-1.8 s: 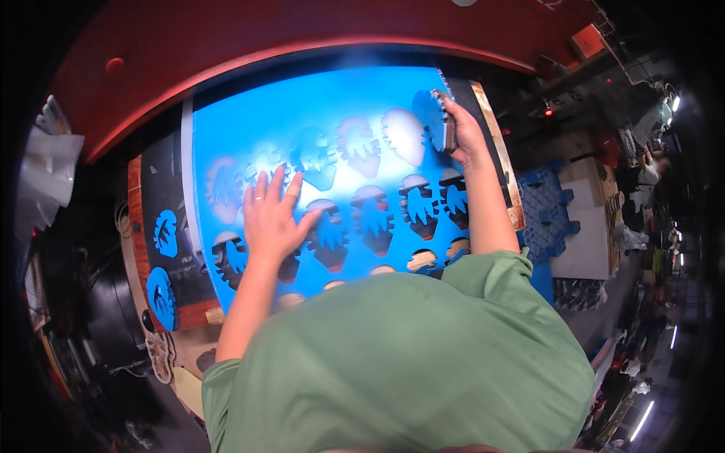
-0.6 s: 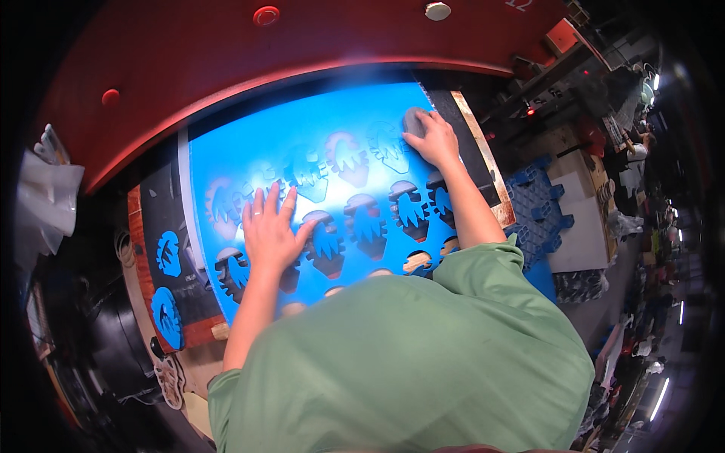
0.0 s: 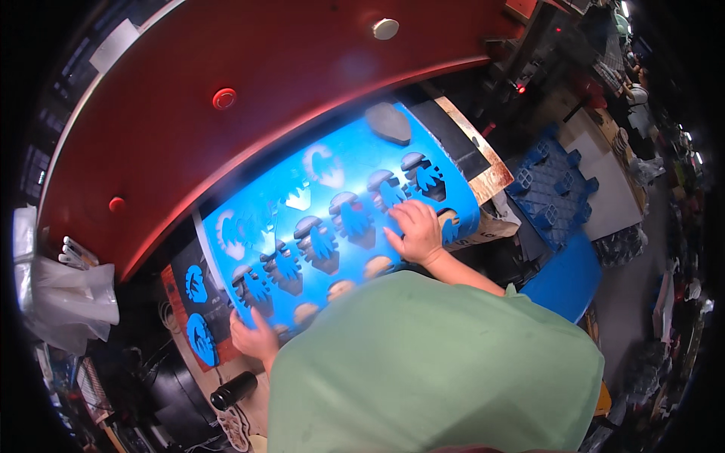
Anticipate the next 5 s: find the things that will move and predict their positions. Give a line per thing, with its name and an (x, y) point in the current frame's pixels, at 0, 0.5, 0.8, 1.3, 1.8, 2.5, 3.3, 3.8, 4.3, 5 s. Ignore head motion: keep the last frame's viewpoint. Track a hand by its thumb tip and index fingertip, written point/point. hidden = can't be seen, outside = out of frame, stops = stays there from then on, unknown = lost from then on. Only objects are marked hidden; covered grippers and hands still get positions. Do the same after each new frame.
large blue sheet with cut-out holes: (334, 221) (310, 202) (285, 236) (311, 237) (309, 251) (322, 217) (347, 204) (353, 197) (351, 181) (342, 199)
grey metal cutting die: (387, 122) (387, 122) (387, 122) (387, 122) (387, 122) (423, 106) (435, 121) (446, 135) stops
black sliding cutting board with orange edges: (331, 224) (303, 200) (303, 200) (303, 200) (318, 229) (309, 221) stops
bunch of blue cut-out pieces: hidden hidden hidden hidden hidden hidden hidden (392, 150) (397, 107) (362, 159)
left hand: (252, 308)/(231, 308) (228, 265)/(218, 268) (213, 288)/(206, 290) (217, 286)/(207, 289) (249, 303)/(237, 305) (254, 314)/(241, 315) (386, 227)/(367, 215) (394, 187)/(391, 195) (396, 176)/(385, 186) (393, 184)/(382, 184)
right hand: (389, 230)/(392, 212) (362, 60)/(368, 62) (323, 211)/(332, 204) (347, 220)/(354, 197) (361, 214)/(368, 199) (413, 89)/(402, 97) (415, 150)/(412, 122) (401, 152)/(395, 133) (403, 97)/(394, 100) (371, 164)/(353, 149)

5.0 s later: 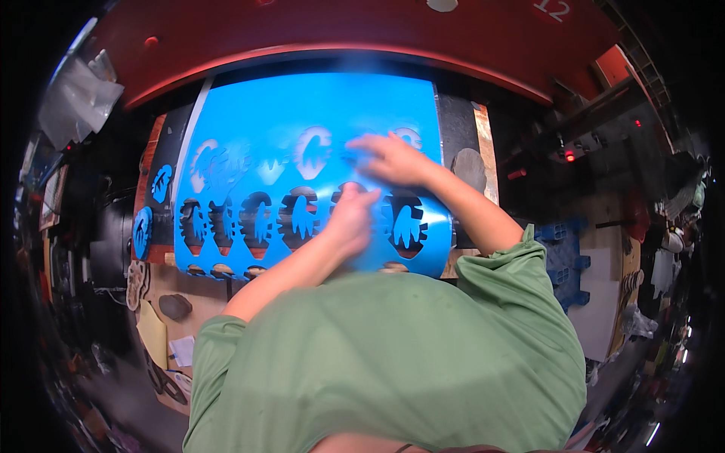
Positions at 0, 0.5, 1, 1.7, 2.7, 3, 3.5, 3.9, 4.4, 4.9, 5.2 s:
bunch of blue cut-out pieces: (362, 151) (395, 110) (405, 102) (321, 85) (307, 113) (375, 43) (245, 114) (244, 114) (241, 157) (239, 143) (269, 118)
left hand: (378, 193)/(369, 186) (359, 207)/(364, 190) (294, 220)/(283, 210) (262, 205)/(271, 198) (258, 218)/(243, 213) (268, 222)/(248, 218) (223, 210)/(234, 212) (215, 208)/(227, 206) (217, 208)/(221, 205) (213, 199)/(222, 199) (217, 201)/(227, 199)
right hand: (368, 160)/(360, 136) (412, 95)/(403, 98) (426, 90)/(413, 92) (321, 96)/(320, 97) (320, 93)/(316, 99) (392, 41)/(381, 42) (245, 107)/(251, 97) (239, 145)/(234, 129) (242, 183)/(232, 162) (239, 151)/(236, 132) (263, 101)/(276, 88)

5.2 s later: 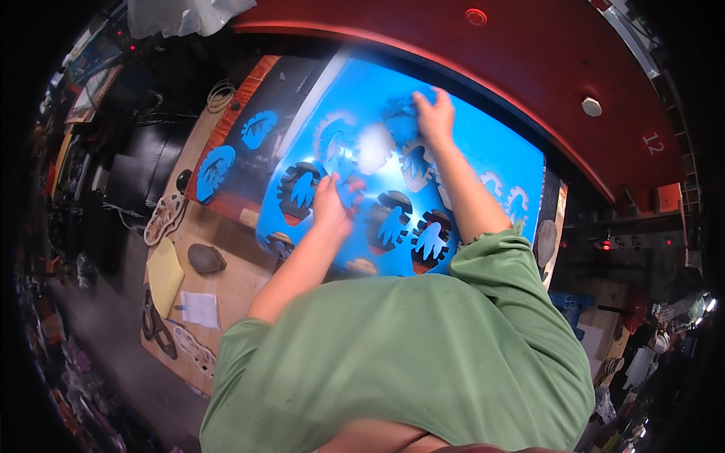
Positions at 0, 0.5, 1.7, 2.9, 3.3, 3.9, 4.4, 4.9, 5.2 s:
bunch of blue cut-out pieces: (410, 113) (409, 93) (406, 151) (395, 146) (389, 144) (412, 128) (416, 132) (402, 137) (390, 142)
left hand: (334, 170)/(341, 172) (334, 159)/(332, 168) (261, 137)/(260, 139) (405, 172)/(395, 131) (391, 164)/(389, 129) (373, 146)/(362, 139) (370, 142)/(352, 139) (396, 154)/(379, 106) (389, 158)/(383, 123)
right hand: (414, 96)/(426, 89) (408, 91)/(416, 77) (425, 132)/(418, 131) (407, 143)/(407, 118) (402, 149)/(402, 118) (430, 124)/(433, 107) (427, 129)/(433, 113) (415, 134)/(417, 116) (401, 139)/(407, 111)

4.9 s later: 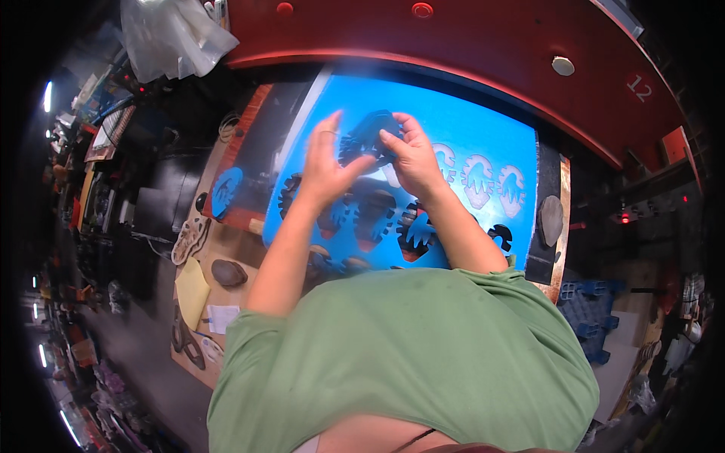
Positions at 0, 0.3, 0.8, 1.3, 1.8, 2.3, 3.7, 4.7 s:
bunch of blue cut-out pieces: (370, 138) (364, 145) (363, 144) (367, 144) (364, 151) (360, 155) (364, 164) (361, 165)
left hand: (366, 153)/(343, 114) (364, 159)/(355, 129) (366, 156)/(354, 134) (371, 158)/(357, 141) (376, 162)/(363, 147) (373, 163)/(358, 146) (343, 150)/(361, 146) (343, 147)/(355, 148)
right hand: (382, 133)/(385, 117) (373, 140)/(374, 114) (367, 149)/(373, 115) (357, 149)/(372, 114) (363, 144)/(370, 125) (356, 148)/(370, 124) (372, 156)/(378, 143) (366, 161)/(373, 152)

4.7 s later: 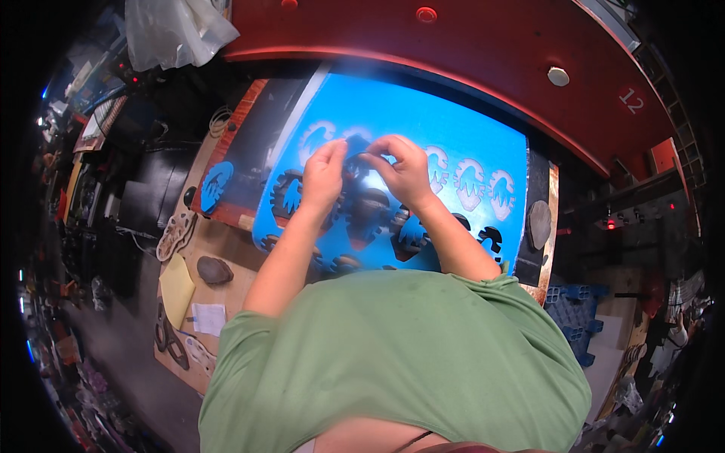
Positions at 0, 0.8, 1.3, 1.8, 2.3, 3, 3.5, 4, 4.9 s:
bunch of blue cut-out pieces: (357, 161) (343, 152) (326, 146) (225, 185) hidden hidden hidden hidden hidden
thick stack of blue cut-out pieces: (215, 186) (215, 186) (215, 186) (215, 186) (224, 197) (223, 193) (217, 192) (223, 186) (222, 161)
left hand: (339, 142)/(351, 143) (330, 136)/(340, 134) (318, 143)/(316, 132) (210, 200)/(210, 185) (221, 217)/(207, 200) (228, 209)/(206, 199) (219, 206)/(198, 193) (226, 208)/(207, 190) (280, 197)/(274, 183)
right hand: (363, 157)/(370, 148) (351, 137)/(347, 130) (325, 152)/(334, 117) (247, 175)/(243, 167) (246, 182)/(224, 168) (245, 184)/(217, 169) (241, 183)/(224, 165) (243, 174)/(237, 164) (502, 221)/(535, 226)

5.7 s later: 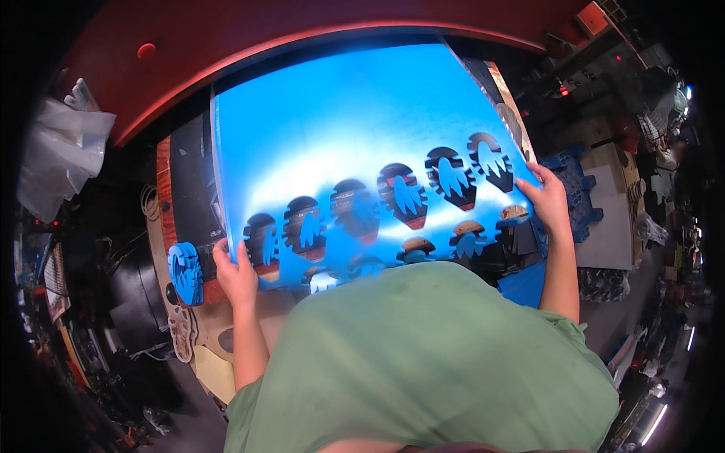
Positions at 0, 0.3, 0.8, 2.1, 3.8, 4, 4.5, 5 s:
large blue sheet with cut-out holes: (362, 176) (350, 157) (366, 169) (327, 168) (267, 210) (326, 242) (372, 229) (403, 222)
grey metal cutting die: (510, 122) (510, 122) (510, 122) (295, 122) (230, 167) (230, 167) hidden hidden
black sliding cutting board with orange edges: (338, 181) (338, 181) (338, 181) (338, 181) (289, 180) (317, 191) (348, 162) (348, 162)
left hand: (242, 243)/(229, 241) (231, 211)/(217, 211) (231, 205)/(216, 204) (260, 218)/(239, 203) (214, 259)/(199, 251) (248, 280)/(233, 276) (266, 250)/(251, 242) (268, 248)/(249, 239)
right hand: (517, 185)/(525, 168) (486, 155)/(497, 147) (493, 145)/(502, 144) (263, 161)/(262, 109) (281, 229)/(279, 213) (394, 138)/(399, 136) (472, 174)/(473, 169) (412, 232)/(424, 217)

